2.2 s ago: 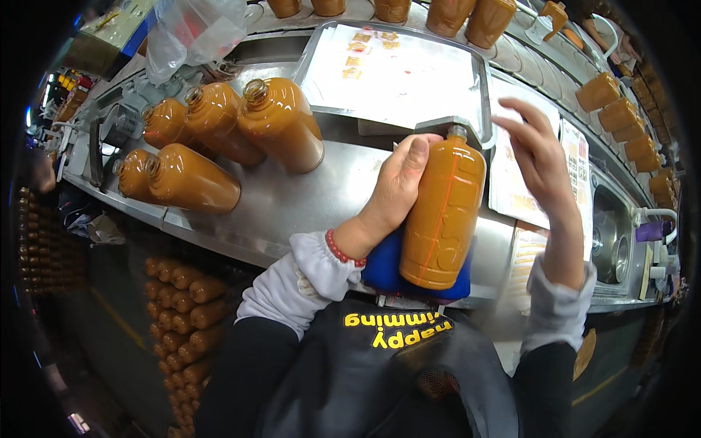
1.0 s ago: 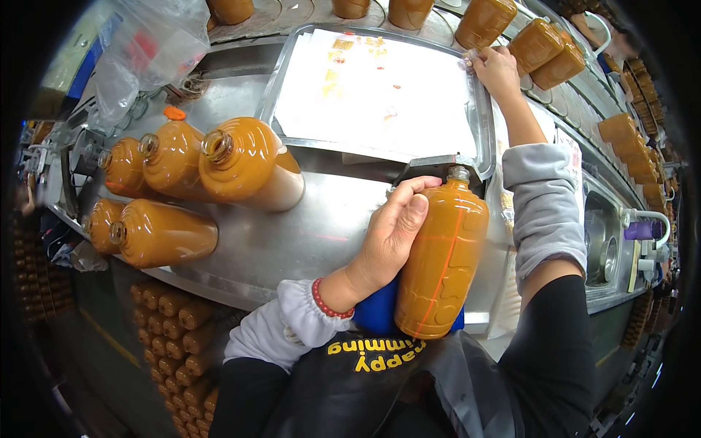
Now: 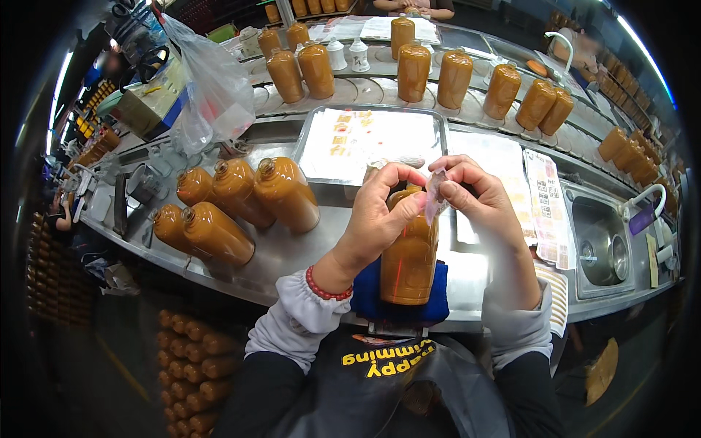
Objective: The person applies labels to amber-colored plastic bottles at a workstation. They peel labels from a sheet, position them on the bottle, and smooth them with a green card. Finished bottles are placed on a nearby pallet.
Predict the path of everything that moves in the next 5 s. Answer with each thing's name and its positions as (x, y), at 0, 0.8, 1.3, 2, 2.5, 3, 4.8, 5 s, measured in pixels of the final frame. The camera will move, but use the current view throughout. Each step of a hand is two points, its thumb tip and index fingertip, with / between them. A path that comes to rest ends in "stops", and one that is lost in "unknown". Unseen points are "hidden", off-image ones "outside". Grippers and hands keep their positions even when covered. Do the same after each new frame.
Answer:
label with gold characters and red logo: (435, 194) (434, 202) (445, 210) (473, 207) (524, 183) (445, 236) (433, 132) (430, 128)
left hand: (419, 196)/(419, 186) (414, 191)/(431, 195) (414, 215)/(413, 220) (459, 209)/(454, 206) (410, 312)/(382, 231) (405, 312)/(381, 233) (400, 251)/(387, 214) (402, 246)/(387, 210)
right hand: (443, 187)/(443, 196) (422, 227)/(433, 214) (473, 194)/(474, 192) (472, 212)/(478, 203) (535, 179)/(539, 181) (461, 220)/(471, 221) (429, 116)/(435, 116) (436, 112)/(441, 110)

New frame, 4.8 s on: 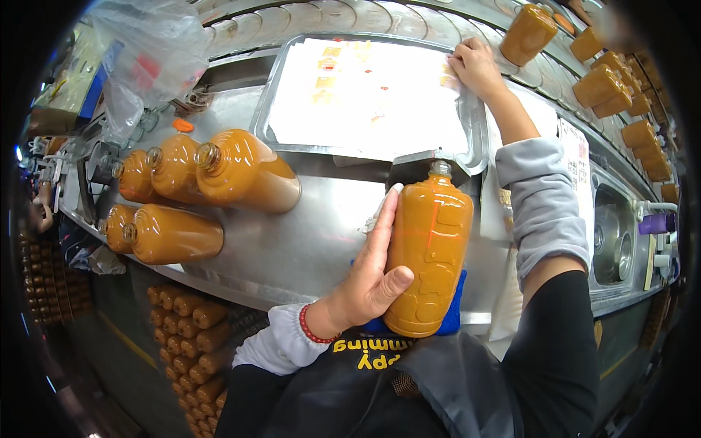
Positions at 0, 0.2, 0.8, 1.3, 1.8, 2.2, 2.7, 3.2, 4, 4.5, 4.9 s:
amber bottle: (430, 254) (427, 251) (424, 248) (422, 248) (422, 250) (421, 246) stops
label with gold characters and red logo: (450, 74) (452, 73) (439, 256) (436, 252) (435, 250) (436, 247) stops
left hand: (412, 269)/(391, 195) (415, 261)/(392, 190) (417, 259)/(393, 185) (414, 256)/(394, 182) (416, 256)/(393, 182) (426, 265)/(393, 183) (425, 264)/(390, 184) (418, 258)/(391, 182) (423, 246)/(393, 177) (425, 232)/(397, 174) (425, 227)/(400, 173)
right hand: (446, 54)/(453, 54) (460, 52)/(467, 51) (454, 215)/(462, 214) (449, 208)/(455, 206) stops

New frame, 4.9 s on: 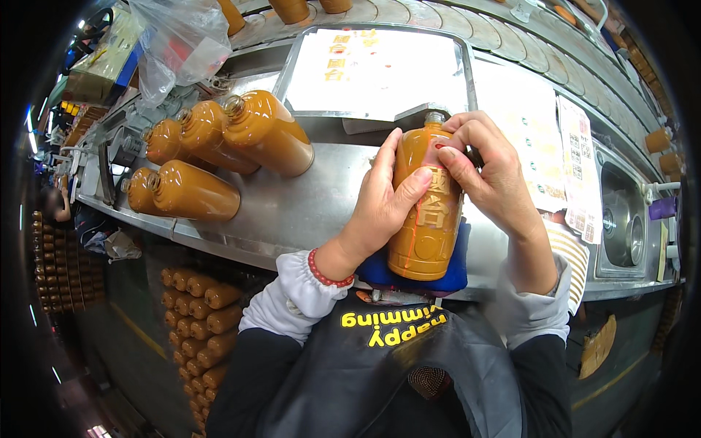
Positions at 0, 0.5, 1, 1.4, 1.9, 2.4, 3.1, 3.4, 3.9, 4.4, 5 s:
green scraper card: hidden hidden (478, 177) (478, 177) (478, 177) (478, 177) hidden hidden hidden (451, 132) (480, 137)
left hand: (425, 172)/(404, 135) (421, 166)/(404, 132) (423, 166)/(405, 134) (418, 170)/(403, 134) (413, 165)/(403, 134) (429, 148)/(416, 129) (428, 179)/(438, 142) (426, 138)/(435, 133) (428, 157)/(434, 140) (433, 216)/(451, 189) (425, 164)/(443, 143)
right hand: (445, 151)/(455, 153) (464, 150)/(466, 127) (451, 176)/(461, 136) (454, 174)/(463, 137) (448, 186)/(462, 136) (448, 185)/(464, 136) (452, 208)/(459, 155) (449, 208)/(450, 156) (462, 202)/(474, 146) (446, 136)/(442, 118) (473, 125)/(472, 117)

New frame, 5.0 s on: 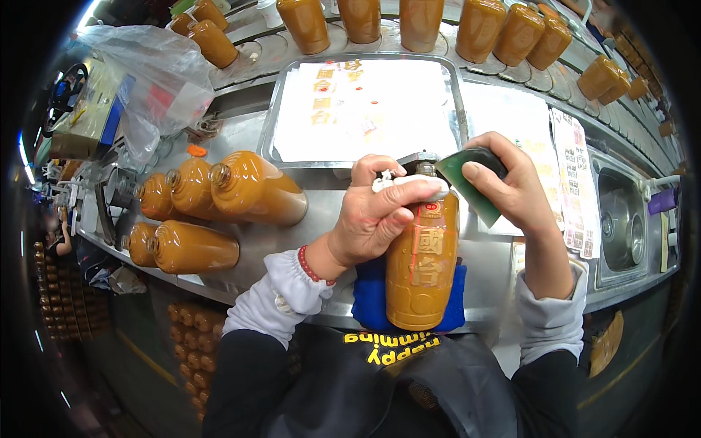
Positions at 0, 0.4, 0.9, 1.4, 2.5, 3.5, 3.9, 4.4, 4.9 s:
green scraper card: (473, 182) (484, 202) (476, 204) (484, 208) (472, 246) (446, 259) (405, 325) (486, 273) (486, 273)
left hand: (418, 222)/(435, 194) (421, 197)/(418, 172) (415, 203)/(417, 175) (423, 199)/(423, 172) (413, 285)/(418, 227) (398, 313)/(397, 257) (410, 306)/(385, 252) (418, 333)/(435, 265) (419, 331)/(438, 290)
right hand: (466, 169)/(465, 158) (481, 192)/(481, 178) (470, 197)/(466, 185) (479, 195)/(478, 182) (475, 238)/(473, 230) (447, 264)/(450, 259) (426, 310)/(422, 310) (475, 274)/(482, 262) (480, 272)/(482, 262)

